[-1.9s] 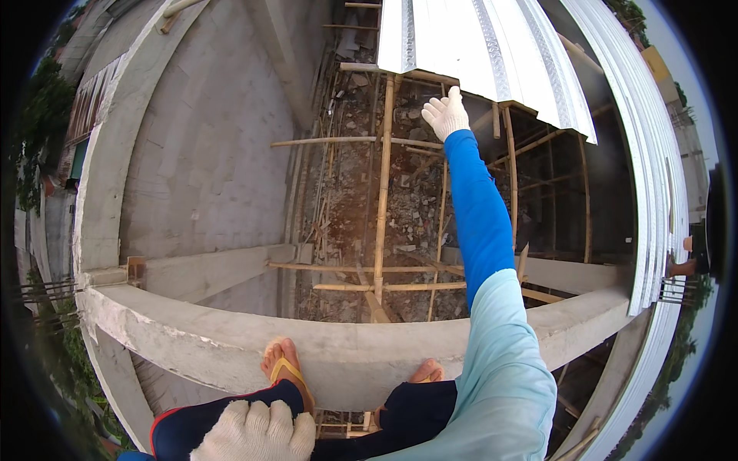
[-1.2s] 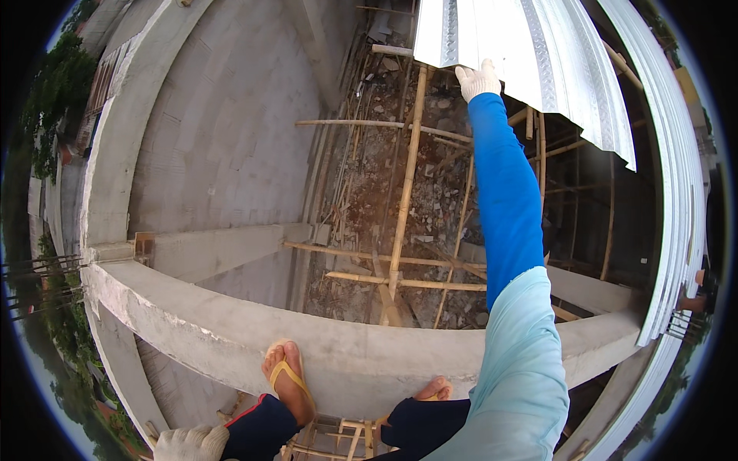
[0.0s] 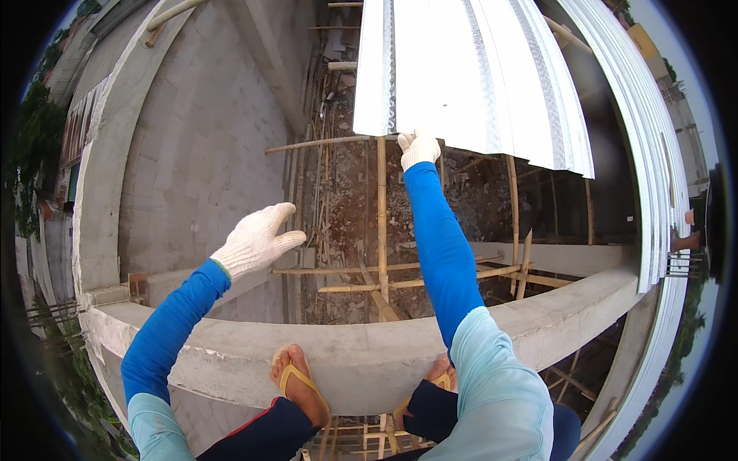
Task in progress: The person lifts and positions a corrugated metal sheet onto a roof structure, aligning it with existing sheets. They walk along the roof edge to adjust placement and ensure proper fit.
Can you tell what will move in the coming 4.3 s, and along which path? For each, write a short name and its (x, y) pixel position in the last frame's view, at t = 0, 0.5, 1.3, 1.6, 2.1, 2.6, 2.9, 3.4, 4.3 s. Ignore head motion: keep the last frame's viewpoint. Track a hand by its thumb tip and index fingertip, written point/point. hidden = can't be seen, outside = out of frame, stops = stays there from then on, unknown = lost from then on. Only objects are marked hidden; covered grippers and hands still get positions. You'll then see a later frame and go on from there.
long corrugated silver metal sheet: (464, 67) (479, 123) (504, 78) (510, 84) (534, 68) (533, 158) (537, 160) (529, 178) (539, 54)
left hand: (299, 237)/(288, 210) (351, 154)/(348, 158) (334, 163)/(333, 173) (352, 191)/(348, 207) (415, 258)/(402, 266) (398, 262)/(391, 270) (395, 266)/(393, 263) (393, 261)/(392, 261) (394, 266)/(390, 268)
right hand: (421, 127)/(418, 127) (409, 188)/(405, 189) (436, 204)/(427, 195) (460, 228)/(448, 221) (494, 274)/(486, 263) (481, 286)/(472, 281) (499, 359)/(488, 358) (519, 406)/(512, 406) (526, 282)/(518, 285)

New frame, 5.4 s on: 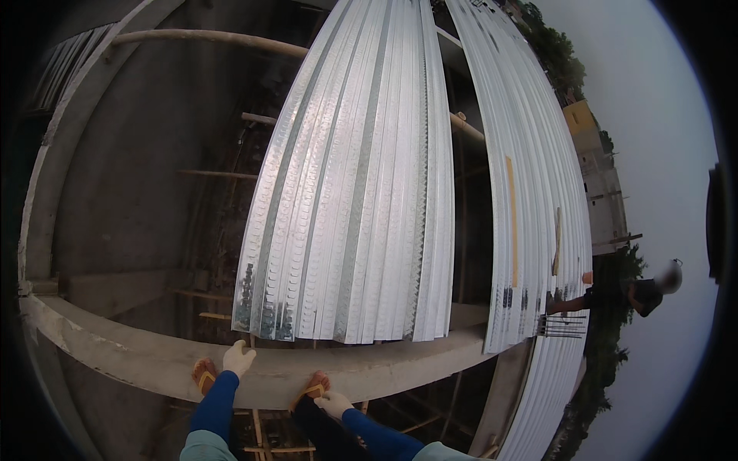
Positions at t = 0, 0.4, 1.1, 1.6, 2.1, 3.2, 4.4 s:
left hand: (253, 352)/(242, 342) (246, 379)/(240, 375) outside/(218, 454) (236, 460)/(219, 454) outside/(216, 457) outside/(217, 459) (230, 453)/(207, 449)
right hand: (313, 399)/(320, 400) (321, 383)/(325, 385) outside outside outside outside outside/(339, 456)

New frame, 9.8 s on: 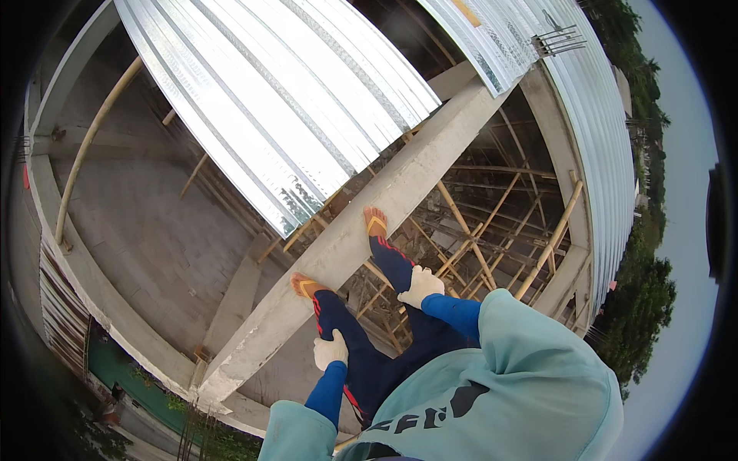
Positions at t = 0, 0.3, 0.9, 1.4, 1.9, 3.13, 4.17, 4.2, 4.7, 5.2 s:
left hand: (335, 331)/(322, 343) (317, 326)/(302, 330) (295, 310)/(293, 315) (392, 225)/(383, 231) (364, 235)/(353, 242) (482, 130)/(466, 135) (451, 175)/(449, 178) (457, 173)/(456, 177) (516, 111)/(510, 116) (492, 123)/(486, 128)
right hand: (401, 296)/(420, 272) (424, 282)/(440, 269) (467, 237)/(466, 238) (492, 222)/(491, 228) (524, 178)/(515, 178) (544, 122)/(538, 122) (549, 123)/(543, 123) (551, 123)/(544, 124) (553, 92)/(549, 94) (557, 116)/(550, 118)

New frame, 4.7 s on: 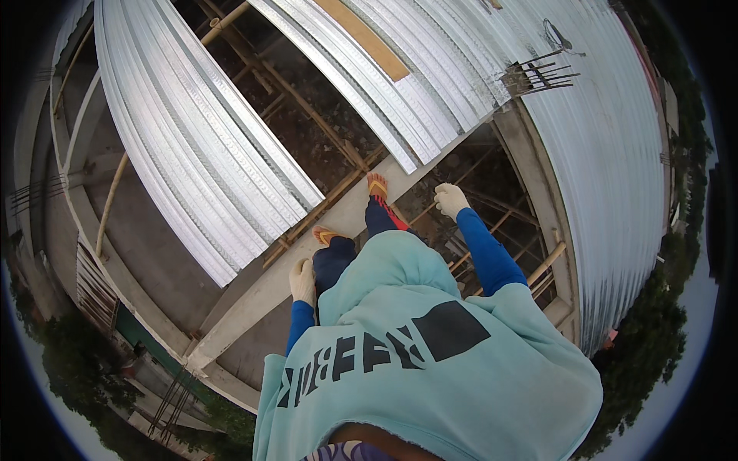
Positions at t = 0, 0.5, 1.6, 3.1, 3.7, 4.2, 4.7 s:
long corrugated silver metal sheet: (184, 133) (184, 133) (184, 133) (184, 133) (184, 133) (184, 133) (270, 169)
left hand: (308, 262)/(312, 260) (297, 264)/(302, 262) (335, 242)/(337, 240) (350, 187)/(345, 195) (427, 148)/(420, 153) (410, 150)/(406, 152) (390, 155)/(387, 156)
right hand: (438, 197)/(433, 198) (429, 233)/(427, 230) (439, 178)/(438, 176) (406, 124)/(405, 121) (391, 100)/(391, 98) (341, 159)/(347, 153) (312, 176)/(320, 170)

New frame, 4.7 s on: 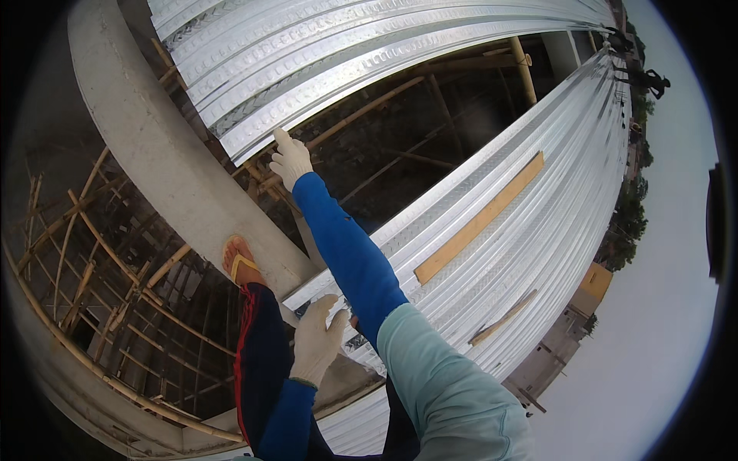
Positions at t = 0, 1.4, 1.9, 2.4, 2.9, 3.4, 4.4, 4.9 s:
long corrugated silver metal sheet: (311, 46) (342, 22) outside outside outside outside (323, 109) (321, 97)
left hand: (340, 316)/(332, 301) (343, 301)/(339, 285) (337, 301)/(331, 279) (303, 274)/(295, 253) (310, 281)/(302, 259) (308, 278)/(302, 258) (364, 342)/(346, 344) (347, 328)/(336, 322)
right hand: (278, 130)/(283, 139) (267, 127)/(272, 124) (283, 145)/(290, 143) (290, 161)/(296, 162) stops

